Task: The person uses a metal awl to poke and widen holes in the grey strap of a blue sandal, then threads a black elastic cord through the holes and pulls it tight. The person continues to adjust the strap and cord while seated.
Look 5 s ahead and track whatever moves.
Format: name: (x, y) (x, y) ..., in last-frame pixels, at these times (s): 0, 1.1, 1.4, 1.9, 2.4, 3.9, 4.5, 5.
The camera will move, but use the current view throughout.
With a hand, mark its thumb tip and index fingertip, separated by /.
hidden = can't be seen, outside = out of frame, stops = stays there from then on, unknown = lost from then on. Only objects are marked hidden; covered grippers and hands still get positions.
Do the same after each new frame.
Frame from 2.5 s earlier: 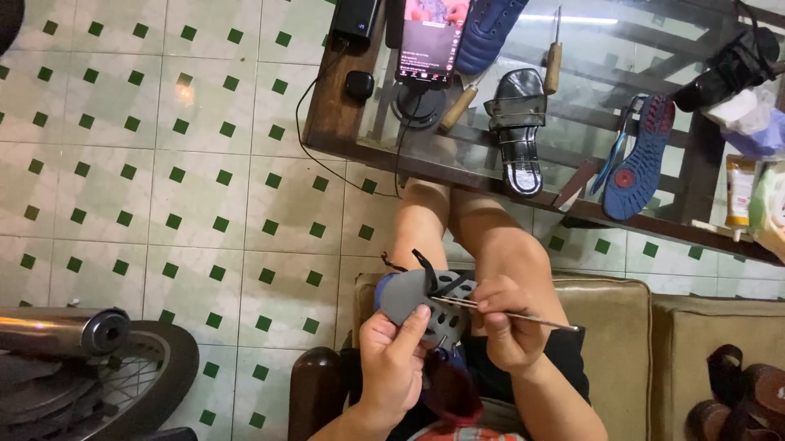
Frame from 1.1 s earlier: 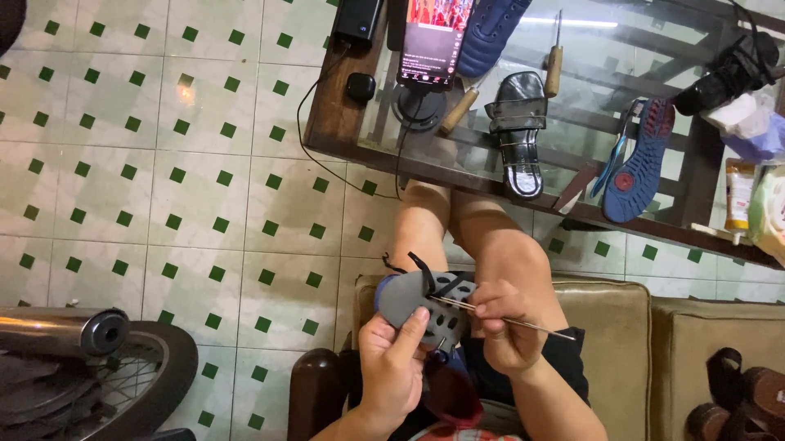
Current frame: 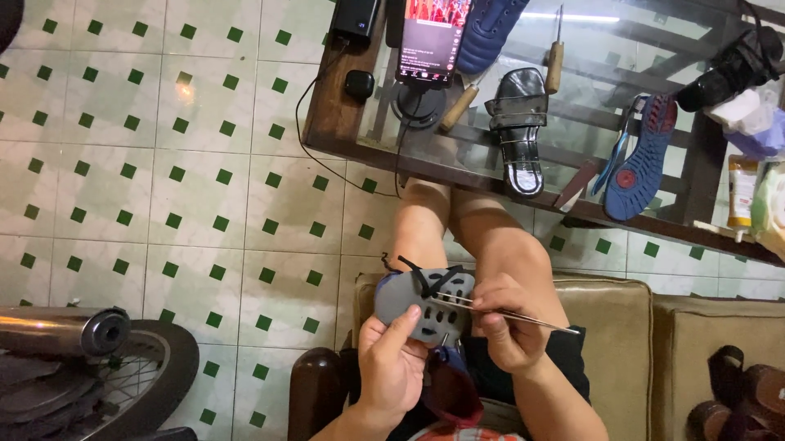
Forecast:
left hand: (415, 309)/(408, 325) (419, 308)/(423, 318) (418, 310)/(424, 319) (415, 309)/(421, 305) (419, 310)/(426, 313) (420, 311)/(420, 329) (421, 311)/(419, 333) (422, 312)/(422, 327)
right hand: (492, 316)/(477, 305) (483, 321)/(469, 311) (493, 314)/(479, 306) (479, 324)/(466, 313) (496, 315)/(481, 306) (478, 327)/(467, 315) (489, 326)/(477, 316) (495, 319)/(480, 312)

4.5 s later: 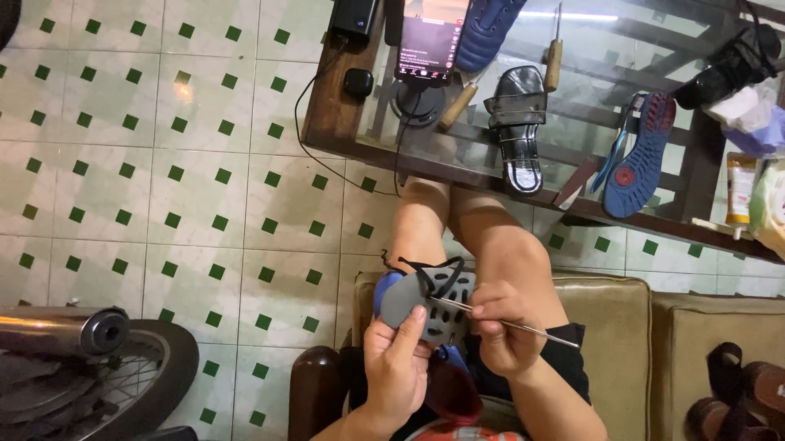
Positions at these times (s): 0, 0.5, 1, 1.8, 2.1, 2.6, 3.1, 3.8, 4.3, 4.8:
left hand: (421, 309)/(419, 330) (422, 310)/(423, 325) (421, 310)/(416, 337) (420, 309)/(425, 304) (423, 313)/(424, 326) (424, 311)/(419, 330) (423, 312)/(421, 325) (423, 311)/(429, 320) (422, 313)/(419, 332) (422, 312)/(418, 332)

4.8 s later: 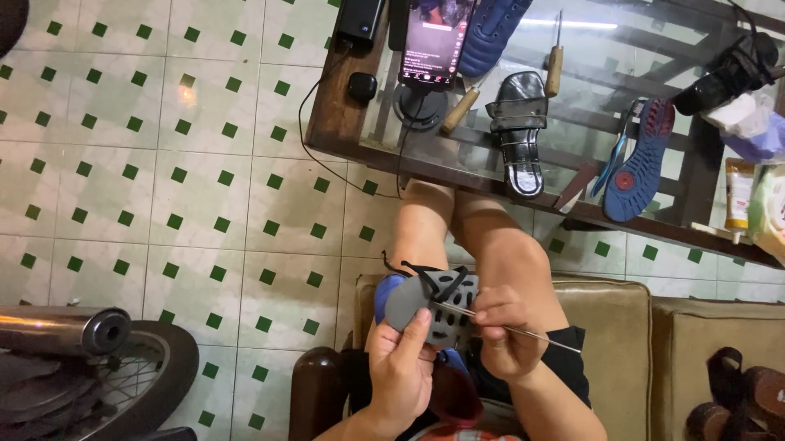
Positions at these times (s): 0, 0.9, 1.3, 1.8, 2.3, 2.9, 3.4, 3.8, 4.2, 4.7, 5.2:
left hand: (425, 312)/(420, 332) (425, 315)/(428, 327) (426, 315)/(432, 312) (424, 312)/(422, 335) (424, 313)/(427, 310) (426, 314)/(432, 308) (426, 314)/(432, 315) (425, 313)/(431, 311) (423, 315)/(428, 318) (425, 311)/(435, 315) (424, 314)/(434, 312)

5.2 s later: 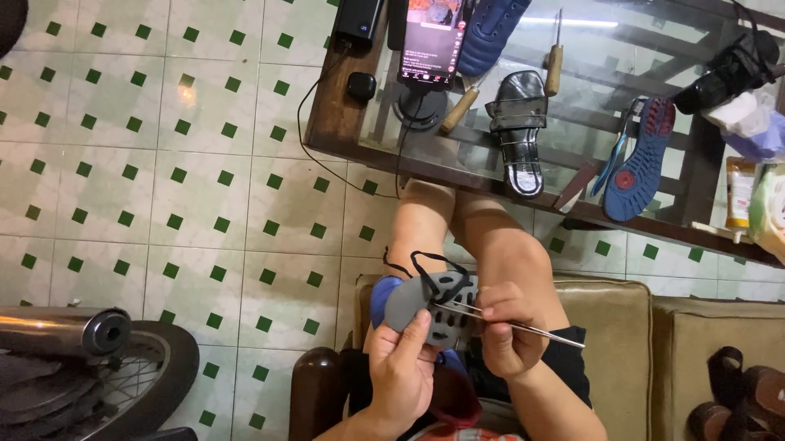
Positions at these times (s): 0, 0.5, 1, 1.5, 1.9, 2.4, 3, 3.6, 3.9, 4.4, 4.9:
left hand: (424, 314)/(434, 312) (424, 313)/(430, 330) (425, 316)/(432, 310) (424, 317)/(430, 318) (426, 315)/(432, 317) (425, 314)/(429, 323) (424, 315)/(429, 317) (425, 314)/(425, 335) (426, 313)/(432, 326) (426, 315)/(431, 329) (425, 313)/(434, 313)

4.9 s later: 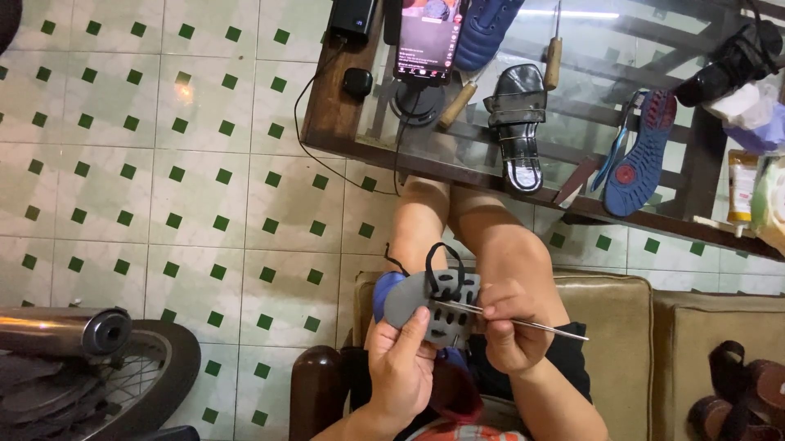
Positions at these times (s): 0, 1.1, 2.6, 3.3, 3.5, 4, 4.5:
left hand: (423, 312)/(432, 311) (424, 312)/(433, 315) (412, 298)/(412, 307) (419, 306)/(422, 312) (419, 305)/(425, 306) (419, 309)/(415, 319) (421, 307)/(425, 314)
right hand: (499, 323)/(487, 315) (498, 321)/(486, 312) (483, 315)/(473, 303) (490, 315)/(478, 306) stops

